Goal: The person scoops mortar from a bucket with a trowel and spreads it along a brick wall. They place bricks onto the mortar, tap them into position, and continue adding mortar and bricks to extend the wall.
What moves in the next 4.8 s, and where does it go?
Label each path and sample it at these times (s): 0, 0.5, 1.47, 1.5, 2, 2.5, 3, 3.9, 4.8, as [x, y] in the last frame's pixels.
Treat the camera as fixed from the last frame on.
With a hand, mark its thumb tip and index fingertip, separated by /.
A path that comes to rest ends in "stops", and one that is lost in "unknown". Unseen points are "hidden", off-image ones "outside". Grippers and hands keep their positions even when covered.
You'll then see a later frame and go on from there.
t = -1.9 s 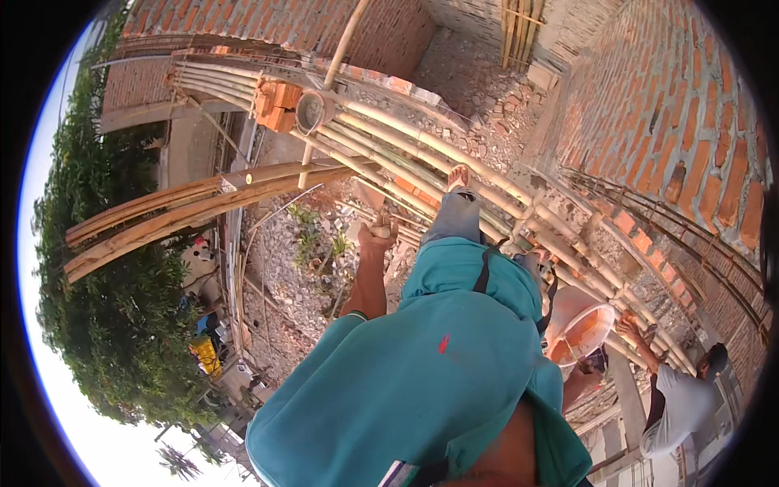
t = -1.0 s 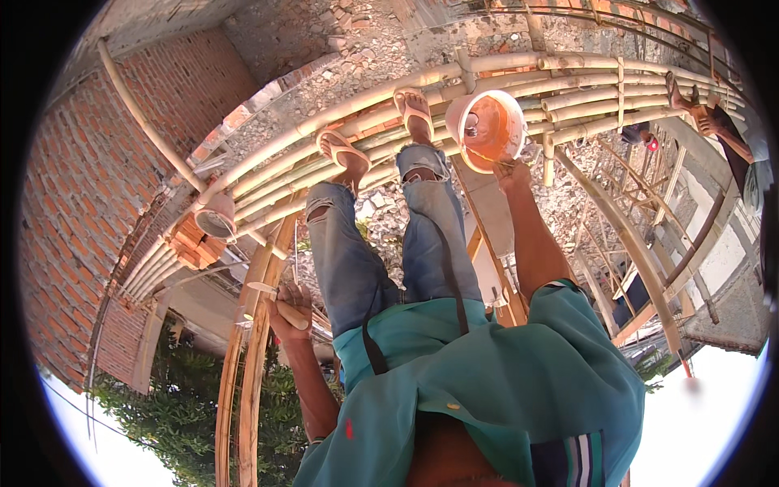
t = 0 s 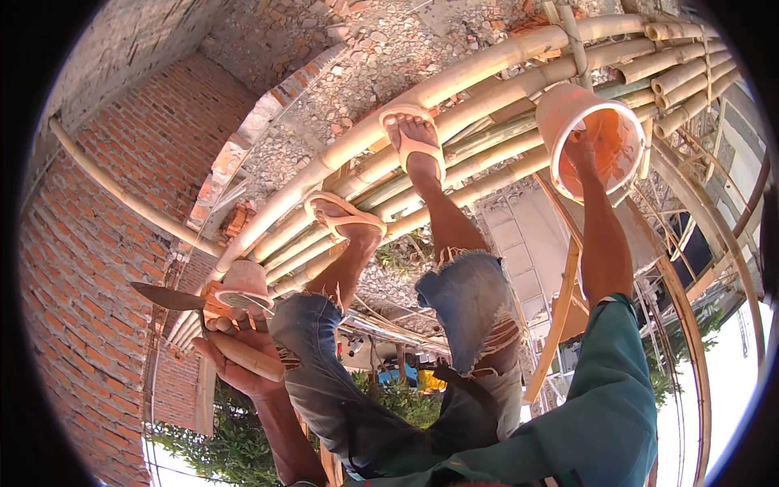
wooden-handled trowel: [201, 314] [168, 275] [272, 387] [273, 387] [273, 382] [220, 339] [220, 331] [472, 29] outside
small white cup: hidden hidden [288, 83] [292, 79] [310, 82] [586, 142] [584, 143] stops
left hand: [194, 344]/[213, 328] [173, 310]/[182, 294] [284, 406]/[292, 407] [285, 406]/[293, 407] [286, 407]/[287, 406] [220, 364]/[226, 366] [212, 341]/[211, 326] [227, 272]/[206, 245] [204, 350]/[185, 329]
right hand: [550, 131]/[576, 125] [426, 148]/[427, 120] [289, 110]/[283, 98] [291, 105]/[286, 93] [309, 109]/[296, 98] [529, 134]/[562, 109] [575, 120]/[599, 104] [416, 75]/[419, 75] outside/[511, 3]

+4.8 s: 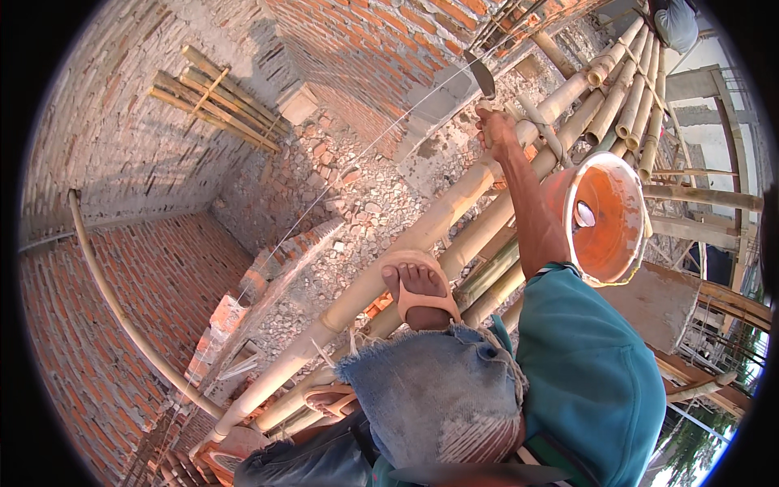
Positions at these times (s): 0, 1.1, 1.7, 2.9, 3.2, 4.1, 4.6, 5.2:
wooden-handled trowel: [484, 85] [369, 170] [280, 366] [263, 398] [274, 402] [278, 402] [282, 282] [271, 254]
pink mortar bucket: [234, 450] [234, 450] [248, 452] [265, 423] [264, 422] [261, 428] [278, 434] [280, 434]
left hand: outside/[156, 464] outside [279, 481]/[273, 468] [249, 470]/[257, 451] [250, 467]/[262, 452] [255, 471]/[262, 454] [278, 478]/[285, 465] [282, 478]/[289, 465]
right hand: [473, 109]/[475, 116] [380, 238]/[381, 227] [313, 390]/[300, 362] [262, 389]/[257, 379] [268, 392]/[266, 383] [280, 394]/[280, 380] [300, 280]/[308, 263] [299, 241]/[294, 231]

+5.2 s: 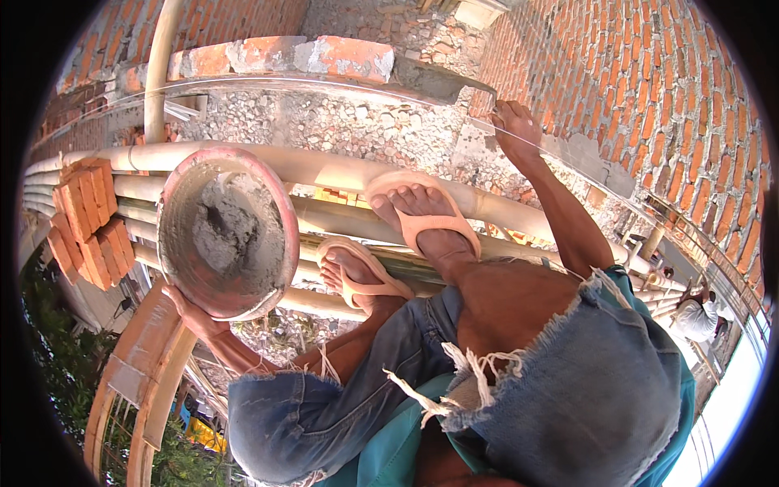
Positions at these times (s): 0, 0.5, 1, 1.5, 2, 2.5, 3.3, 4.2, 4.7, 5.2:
wooden-handled trowel: [450, 83] [484, 78] [437, 117] [333, 162] [380, 186] [488, 76] [465, 112] [469, 112] [483, 112] [472, 73]
pink mortar bucket: [228, 234] [232, 232] [250, 221] [257, 228] [256, 224] [245, 232] [231, 239] stops
left hand: [165, 289]/[179, 272] [163, 290]/[178, 270] [168, 290]/[183, 262] [195, 281]/[226, 261] [177, 294]/[200, 267] [163, 297]/[176, 271] [171, 293]/[186, 277] [171, 292]/[187, 274] stops
right hand: [491, 115]/[496, 105] [496, 117]/[507, 110] [476, 152]/[484, 137] [379, 177]/[378, 149] [436, 185]/[439, 174] [512, 112]/[520, 106] [492, 132]/[497, 138] [490, 142]/[501, 131] [500, 141]/[511, 134] [496, 111]/[501, 101]

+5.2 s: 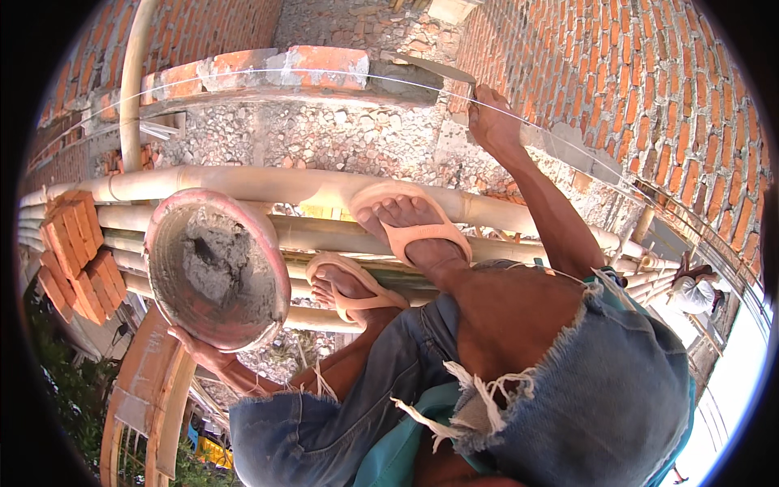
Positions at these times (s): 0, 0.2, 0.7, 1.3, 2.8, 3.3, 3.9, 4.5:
wooden-handled trowel: [450, 72] [463, 85] [496, 120] [259, 232] [466, 123] [426, 153] [499, 96] [483, 97]
pink mortar bucket: [218, 269] [220, 268] [222, 263] [250, 239] [244, 246] [244, 248] [241, 250] [236, 253]
left hand: [165, 321]/[179, 298] [165, 322]/[180, 299] [165, 329]/[181, 302] [182, 321]/[206, 287] [171, 335]/[183, 304] [169, 337]/[183, 305] [167, 339]/[175, 306] [166, 338]/[174, 311]
right hand: [477, 109]/[481, 99] [485, 117]/[488, 107] [509, 150]/[520, 153] [312, 203]/[316, 182] [496, 136]/[500, 155] [476, 188]/[479, 176] [510, 138]/[522, 131] [497, 136]/[505, 133]

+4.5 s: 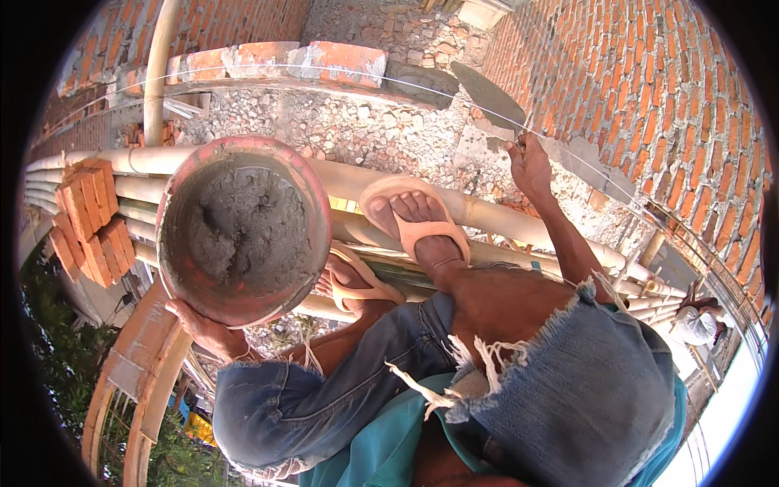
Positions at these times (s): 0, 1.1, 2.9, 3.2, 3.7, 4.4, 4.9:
wooden-handled trowel: [498, 103] [196, 274] hidden hidden [214, 237] stops
pink mortar bucket: [243, 231] [241, 258] stops
orange clay brick: hidden hidden [424, 129] [429, 88] [408, 82] stops
left hand: [167, 303]/[179, 280] [131, 294]/[114, 300] [261, 252]/[250, 173] [254, 250]/[246, 187] [219, 292]/[195, 233] [218, 337]/[193, 277] [223, 342]/[196, 290]
right hand: [509, 143]/[518, 141] [254, 237]/[228, 225] [417, 164]/[416, 106] [429, 106]/[431, 65] [404, 104]/[412, 61] [410, 103]/[413, 63] [416, 99]/[415, 62]

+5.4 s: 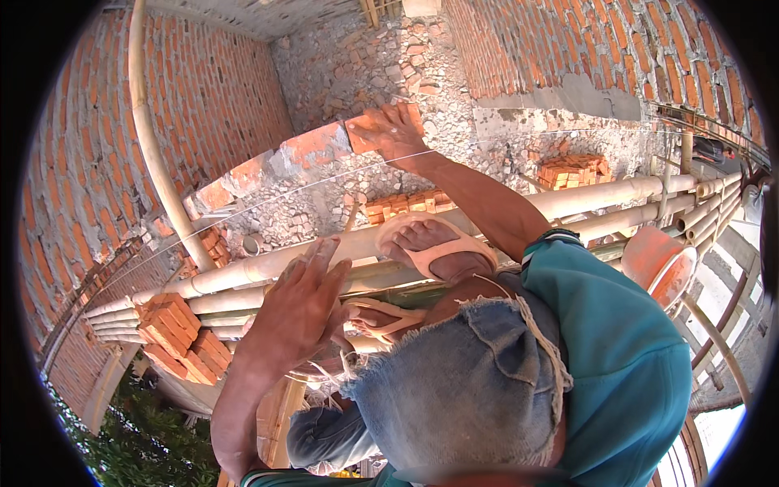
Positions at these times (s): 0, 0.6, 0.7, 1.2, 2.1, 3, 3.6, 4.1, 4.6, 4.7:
left hand: [348, 313]/[342, 261] [362, 178]/[345, 141] [360, 179]/[343, 140] [353, 180]/[342, 140] [369, 179]/[352, 141] [381, 150]/[343, 131] [386, 151]/[348, 132] [344, 162]/[318, 167] [367, 172]/[351, 139] [368, 173]/[351, 139]
right hand: [382, 140]/[348, 127] [370, 145]/[344, 130] [364, 146]/[342, 130] [364, 144]/[339, 128] [380, 148]/[353, 131] [442, 142]/[444, 138] [421, 132]/[427, 136] [461, 130]/[461, 138] [421, 126]/[424, 124] [422, 127]/[424, 124]

